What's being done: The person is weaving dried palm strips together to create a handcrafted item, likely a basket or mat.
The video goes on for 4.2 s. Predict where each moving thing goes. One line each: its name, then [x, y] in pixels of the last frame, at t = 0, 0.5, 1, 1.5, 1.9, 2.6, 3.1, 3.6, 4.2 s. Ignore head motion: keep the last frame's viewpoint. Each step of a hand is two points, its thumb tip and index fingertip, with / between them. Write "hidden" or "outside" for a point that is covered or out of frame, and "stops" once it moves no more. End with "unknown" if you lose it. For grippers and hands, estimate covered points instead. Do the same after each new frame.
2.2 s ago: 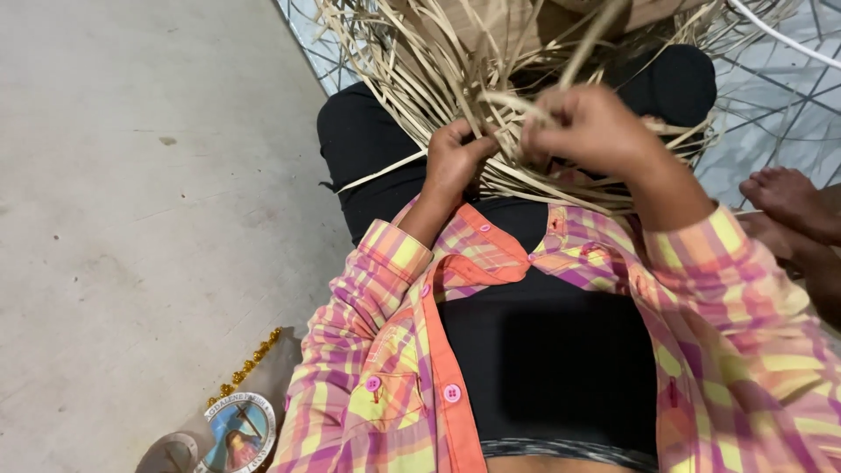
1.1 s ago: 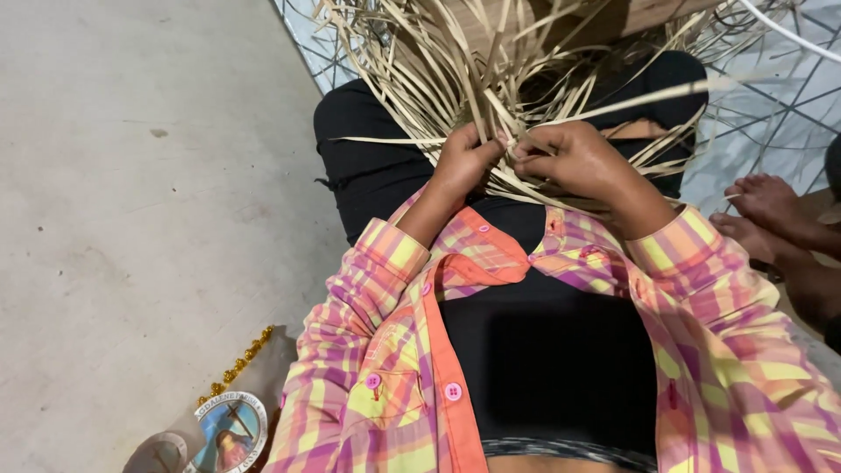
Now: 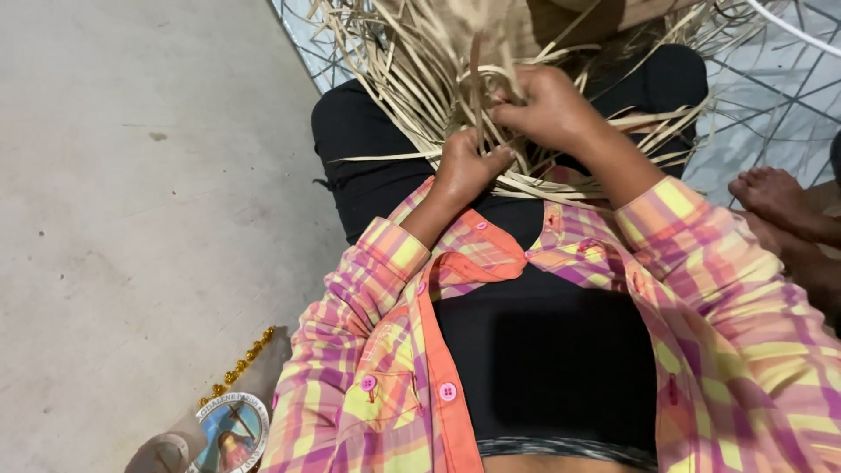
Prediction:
left hand: [505, 157]/[500, 149] [499, 139]/[500, 135] [493, 127]/[497, 138] [496, 144]/[497, 138] [511, 154]/[506, 140] [499, 142]/[497, 145] [479, 128]/[488, 133] [489, 133]/[489, 126] [475, 107]/[474, 102]
right hand: [499, 116]/[500, 109] [516, 181]/[511, 171] [508, 154]/[521, 143] [515, 130]/[512, 126] [501, 117]/[494, 118] [518, 120]/[512, 125] [523, 140]/[521, 146] [538, 130]/[561, 83] [510, 165]/[540, 168]

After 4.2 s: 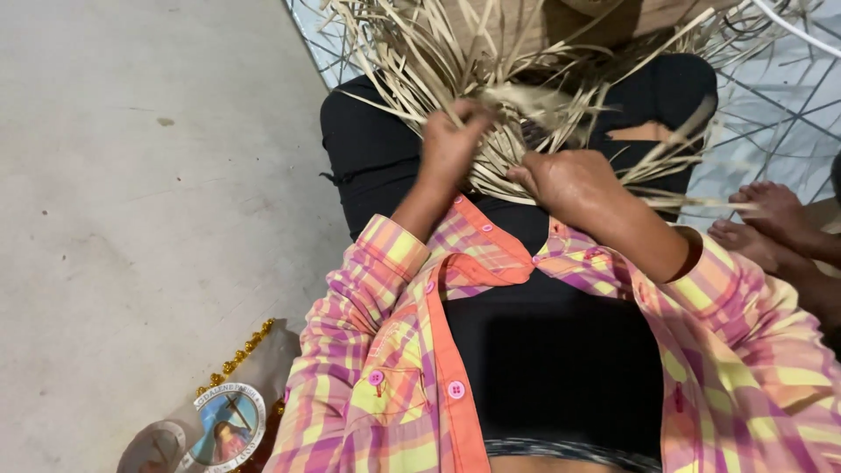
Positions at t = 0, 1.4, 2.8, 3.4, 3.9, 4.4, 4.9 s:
partly woven palm basket with loose strips: [502, 129] [495, 121] [478, 106] [484, 112] [466, 111] [481, 121] [476, 128]
left hand: [482, 114]/[480, 109] [504, 150]/[505, 144] [489, 128]/[495, 126] [468, 150]/[460, 180] [481, 151]/[488, 137] [457, 122]/[457, 119] [254, 109]/[246, 77]
right hand: [514, 173]/[543, 176] [496, 169]/[517, 173] [482, 125]/[507, 123] [518, 119]/[502, 114] [500, 123]/[499, 114] [497, 130]/[506, 120] [513, 124]/[524, 119]

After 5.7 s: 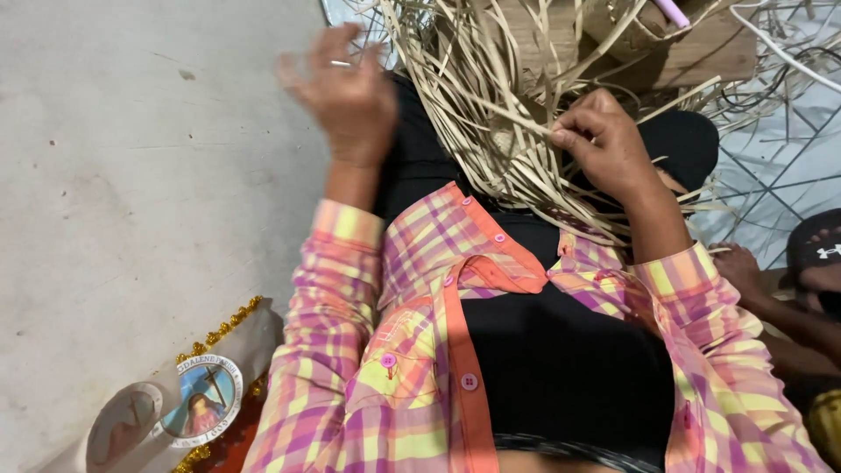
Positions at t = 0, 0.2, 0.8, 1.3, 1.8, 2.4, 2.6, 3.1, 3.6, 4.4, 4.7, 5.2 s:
partly woven palm basket with loose strips: [515, 134] [518, 133] [534, 127] [531, 127] [523, 133] stops
left hand: [376, 60]/[375, 44] [409, 89]/[421, 73] [529, 155]/[520, 160] [526, 164]/[518, 167] [518, 172]/[510, 174] [514, 178]/[508, 185] [514, 180]/[507, 186] [513, 181]/[510, 183] [514, 182]/[512, 182] [514, 181]/[513, 182] [511, 179]/[510, 183] [508, 173]/[508, 170]
right hand: [554, 138]/[554, 135] [550, 141]/[549, 136] [563, 150]/[565, 170] [569, 144]/[575, 127] [573, 151]/[542, 135] [565, 159]/[542, 146] [554, 164]/[537, 149] [549, 159]/[538, 145] [557, 162]/[539, 147] [562, 160]/[538, 144] [558, 151]/[536, 140] [566, 157]/[564, 147]

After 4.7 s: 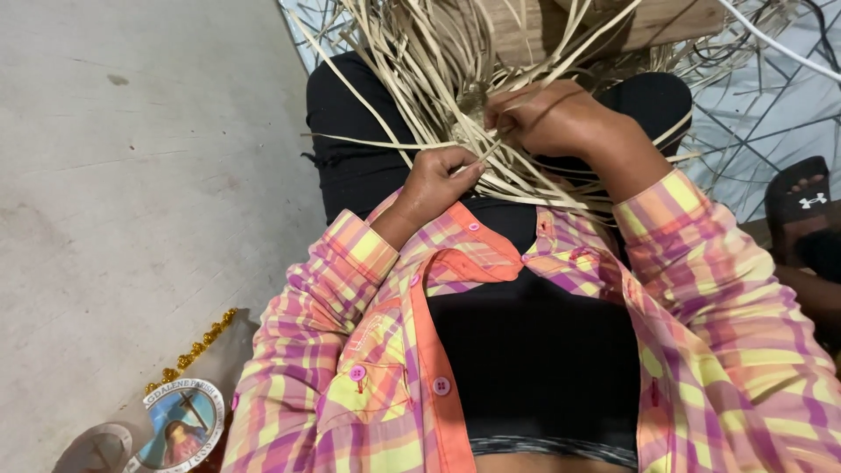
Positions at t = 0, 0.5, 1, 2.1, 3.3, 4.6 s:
left hand: [478, 169]/[477, 173] [474, 163]/[473, 160] [474, 162]/[473, 160] [473, 162]/[477, 163] [465, 142]/[473, 132] [465, 143]/[465, 142]
right hand: [521, 136]/[498, 126] [529, 141]/[527, 131] [477, 143]/[481, 134] [476, 148]/[488, 142] [559, 135]/[556, 127] [558, 94]/[562, 88]

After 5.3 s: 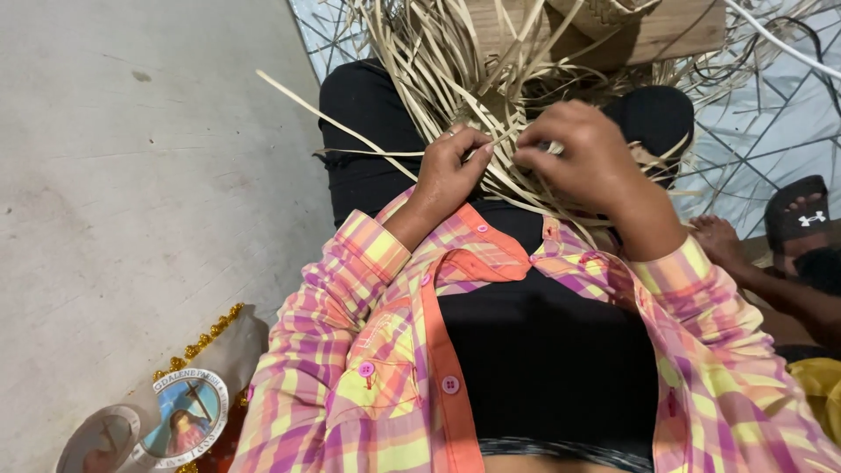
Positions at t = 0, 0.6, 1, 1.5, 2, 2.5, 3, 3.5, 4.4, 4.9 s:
right hand: [522, 155]/[527, 141] [519, 168]/[514, 143] [619, 121]/[600, 113] [647, 137]/[644, 128] [606, 155]/[616, 157] [641, 184]/[654, 200] [666, 118]/[669, 117] [648, 146]/[647, 141] [670, 64]/[672, 69] [502, 174]/[510, 161]

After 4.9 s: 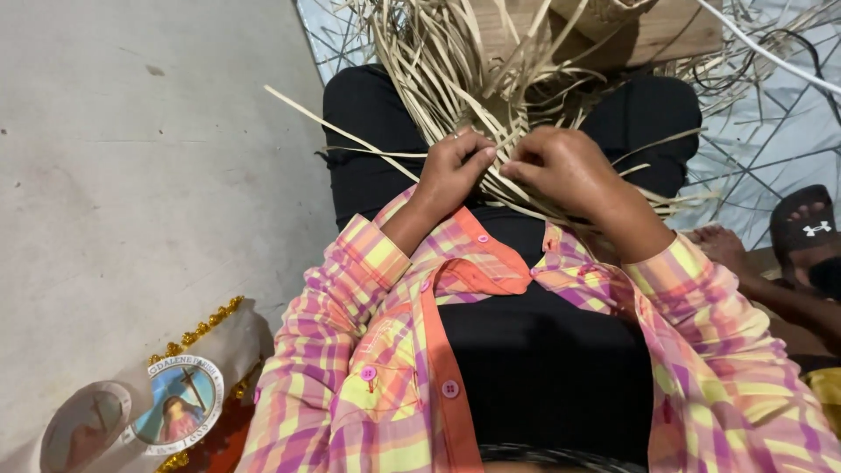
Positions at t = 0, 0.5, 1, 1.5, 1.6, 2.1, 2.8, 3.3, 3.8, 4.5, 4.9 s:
right hand: [511, 172]/[519, 159] [518, 161]/[513, 162] [550, 116]/[549, 95] [500, 159]/[499, 134] [498, 157]/[501, 132] [511, 144]/[521, 129] [509, 144]/[514, 137] [522, 142]/[525, 137] [698, 145]/[643, 142] [520, 164]/[522, 160] [572, 167]/[579, 158]

